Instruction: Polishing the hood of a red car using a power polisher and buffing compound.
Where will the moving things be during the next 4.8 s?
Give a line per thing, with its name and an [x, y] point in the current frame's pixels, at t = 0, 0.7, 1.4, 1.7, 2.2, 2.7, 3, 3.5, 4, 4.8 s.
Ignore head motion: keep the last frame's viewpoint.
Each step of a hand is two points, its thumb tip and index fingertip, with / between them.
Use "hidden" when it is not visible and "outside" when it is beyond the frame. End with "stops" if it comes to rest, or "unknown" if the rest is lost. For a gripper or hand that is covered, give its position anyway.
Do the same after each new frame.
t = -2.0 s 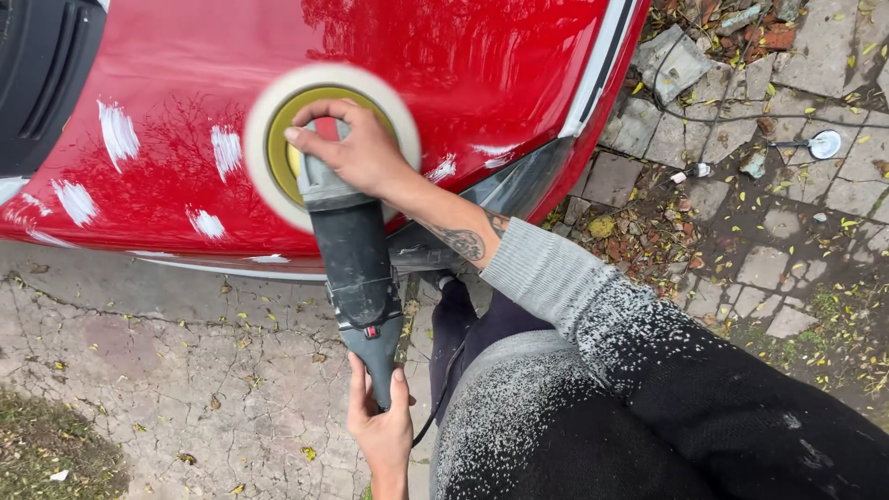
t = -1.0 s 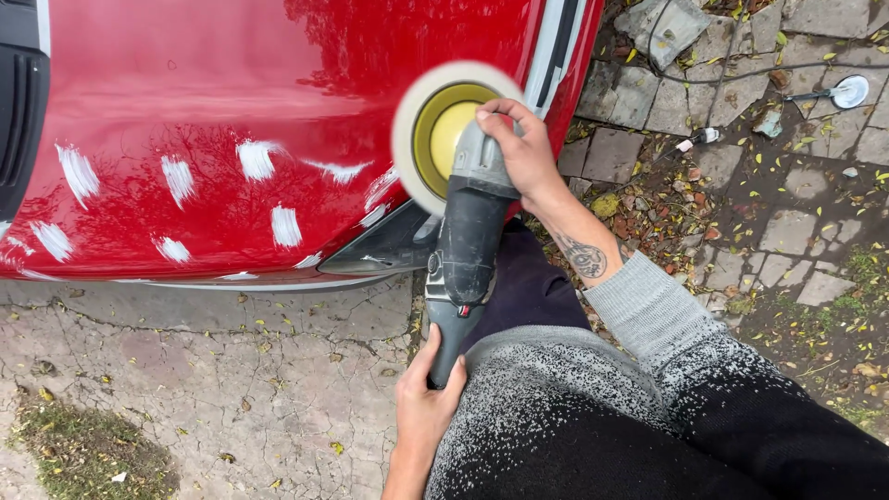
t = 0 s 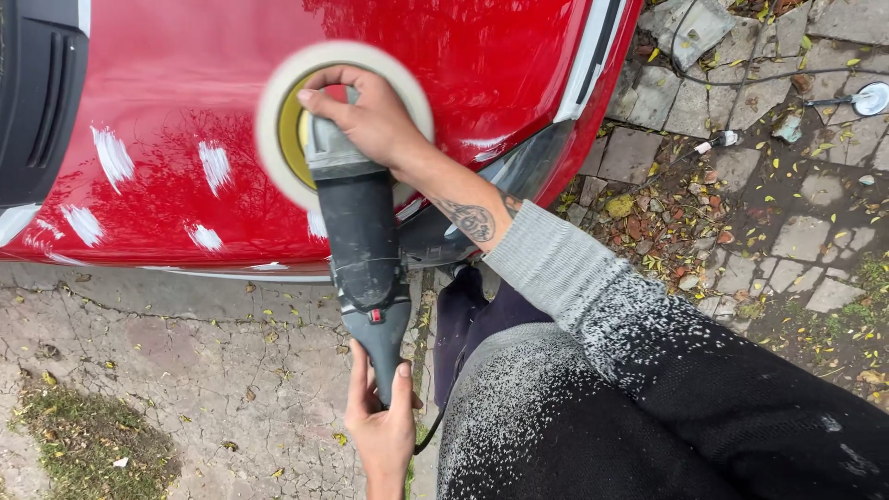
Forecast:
gray power polisher with yellow and white pad: [357, 206] [461, 196] [547, 192] [450, 194] [316, 243] [463, 208] [538, 204] [496, 208] [384, 236] [506, 236]
left hand: [406, 369]/[354, 337] [460, 359]/[421, 320] [513, 351]/[487, 307] [451, 357]/[414, 321] [385, 384]/[334, 362] [463, 361]/[424, 325] [501, 353]/[475, 309] [469, 362]/[441, 320] [414, 376]/[372, 344] [498, 368]/[467, 337]
right hand: [308, 96]/[307, 93] [454, 89]/[449, 86] [579, 95]/[568, 95] [444, 91]/[439, 89] [244, 155]/[251, 148] [456, 105]/[451, 99] [566, 107]/[556, 104] [518, 113]/[510, 110] [344, 137]/[344, 130] [514, 142]/[506, 137]

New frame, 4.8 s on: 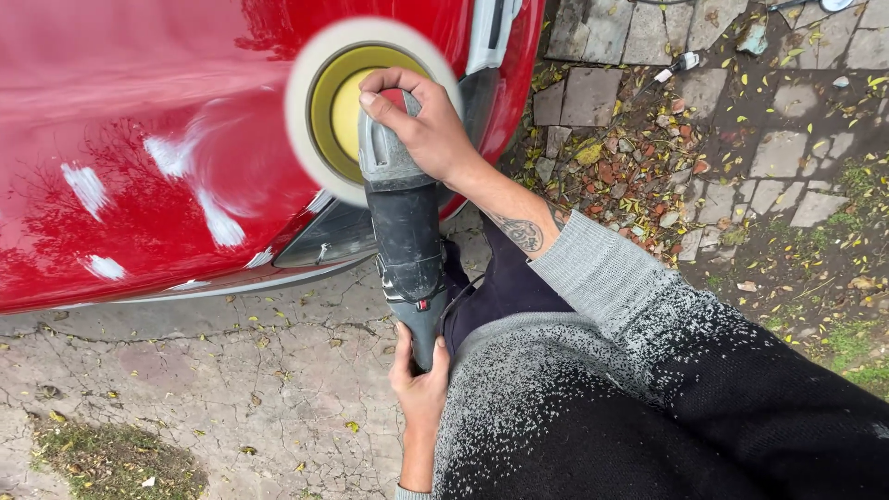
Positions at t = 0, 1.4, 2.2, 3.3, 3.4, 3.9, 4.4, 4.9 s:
gray power polisher with yellow and white pad: [403, 204] [350, 270] [373, 231] [388, 191] [355, 213] [241, 302] [292, 285] [394, 181]
left hand: [439, 342]/[401, 317] [406, 386]/[368, 368] [431, 369]/[385, 347] [438, 342]/[400, 314] [418, 359]/[379, 332] [358, 404]/[314, 389] [382, 395]/[339, 378] [427, 333]/[391, 301]
right hand: [367, 101]/[364, 98] [301, 189]/[298, 184] [312, 142]/[310, 135] [346, 80]/[343, 74] [297, 119]/[297, 111] [126, 260]/[133, 246] [195, 227]/[202, 216] [371, 65]/[362, 61]

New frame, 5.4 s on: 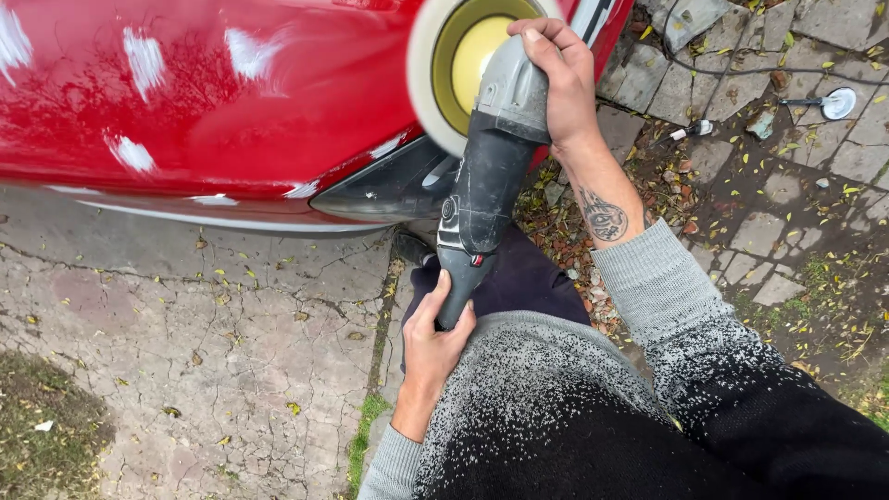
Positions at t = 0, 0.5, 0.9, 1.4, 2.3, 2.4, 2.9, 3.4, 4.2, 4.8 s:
gray power polisher with yellow and white pad: [499, 147] [311, 239] [242, 239] [429, 185] [253, 249] [226, 243] [301, 202] [481, 127] [100, 151] [257, 122]
left hand: [470, 309]/[447, 270] [363, 362]/[327, 339] [321, 367]/[279, 344] [413, 335]/[384, 299] [311, 366]/[272, 343] [291, 367]/[250, 344] [324, 353]/[285, 320] [414, 289]/[397, 242] [169, 321]/[118, 285] [268, 303]/[228, 262]
right hand: [531, 41]/[517, 39] [252, 157]/[255, 150] [144, 150]/[150, 140] [434, 80]/[425, 73] [173, 158]/[182, 149] [142, 162]/[153, 154] [294, 132]/[267, 121] [550, 67]/[512, 51] [36, 29]/[18, 34] [253, 18]/[223, 16]

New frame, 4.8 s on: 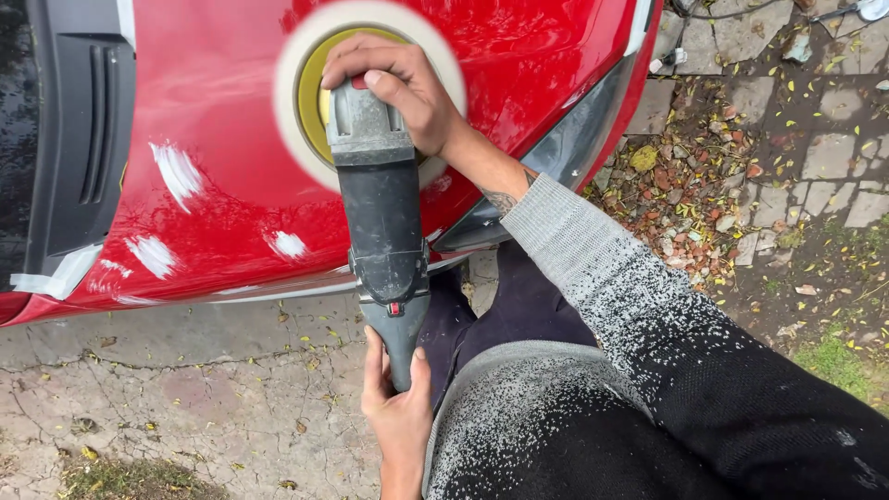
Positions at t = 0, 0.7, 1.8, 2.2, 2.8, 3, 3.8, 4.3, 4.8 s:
gray power polisher with yellow and white pad: [378, 187] [569, 128] [342, 218] [266, 255] [508, 171] [601, 160] [426, 197] [233, 278] [430, 204]
left hand: [419, 357]/[368, 327] [547, 304]/[507, 261] [412, 382]/[351, 358] [364, 405]/[303, 387] [503, 359]/[448, 313] [571, 339]/[527, 287] [469, 384]/[405, 350] [346, 421]/[278, 409] [471, 380]/[407, 348]
right hand: [373, 90]/[334, 95] [617, 40]/[569, 35] [314, 106]/[278, 119] [180, 158]/[179, 179] [542, 48]/[491, 63] [662, 53]/[602, 58] [428, 74]/[388, 89] [133, 180]/[124, 200] [419, 81]/[384, 98]

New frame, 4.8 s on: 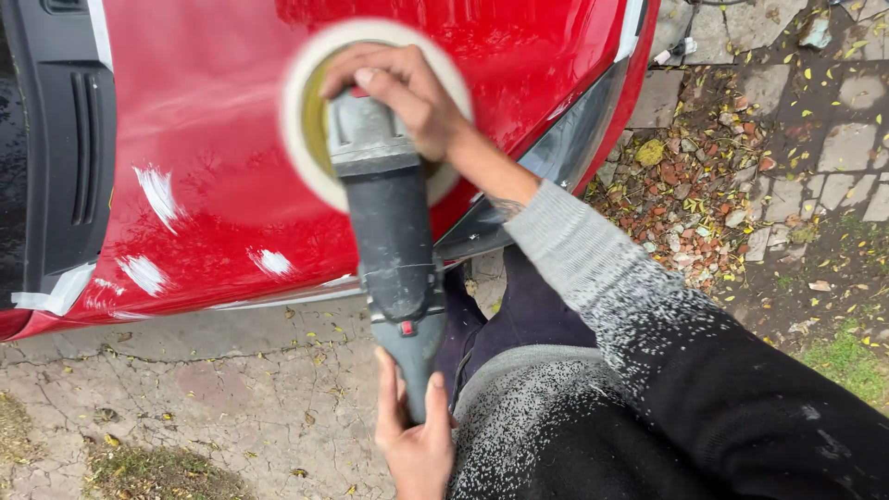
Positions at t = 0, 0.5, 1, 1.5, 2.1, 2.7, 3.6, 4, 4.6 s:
gray power polisher with yellow and white pad: [386, 204] [570, 161] [371, 273] [193, 346] [397, 304] [291, 361] [217, 372] [338, 349] [344, 345]
left hand: [434, 378]/[372, 347] [530, 335]/[499, 286] [374, 416]/[340, 379] [285, 451]/[242, 428] [391, 439]/[360, 402] [308, 463]/[282, 428] [282, 462]/[250, 431] [337, 453]/[308, 418] [346, 453]/[316, 418]
right hand: [363, 81]/[333, 98] [631, 73]/[585, 67] [381, 204]/[353, 190] [110, 307]/[106, 296] [423, 252]/[393, 230] [290, 328]/[277, 294] [156, 361]/[146, 338] [358, 308]/[336, 274] [363, 292]/[344, 256]

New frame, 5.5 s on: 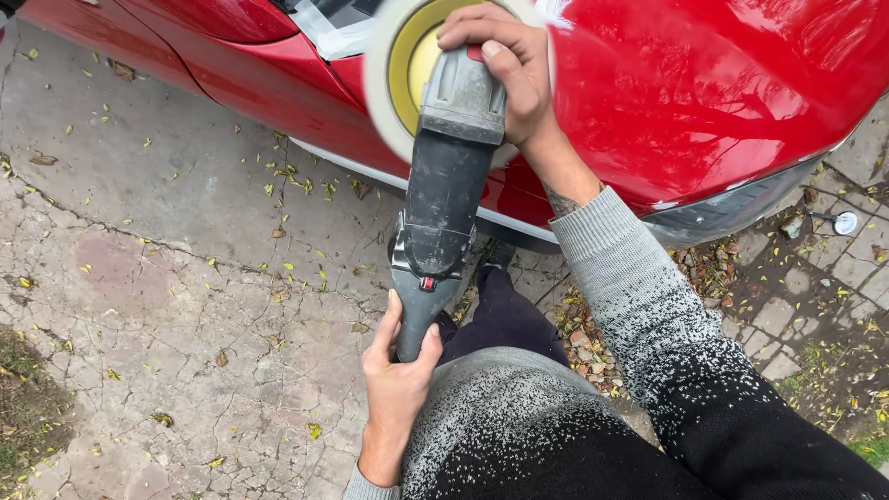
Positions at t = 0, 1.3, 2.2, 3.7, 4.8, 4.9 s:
gray power polisher with yellow and white pad: [451, 157] [720, 147] [608, 157] [555, 95] [855, 132] [859, 137]
left hand: [436, 329]/[397, 287] [597, 295]/[585, 233] [495, 315]/[475, 254] [466, 266]/[443, 208] [726, 267]/[712, 207] [734, 266]/[724, 206]
right hand: [494, 52]/[450, 45] [825, 88]/[773, 59] [710, 84]/[665, 56] outside outside outside

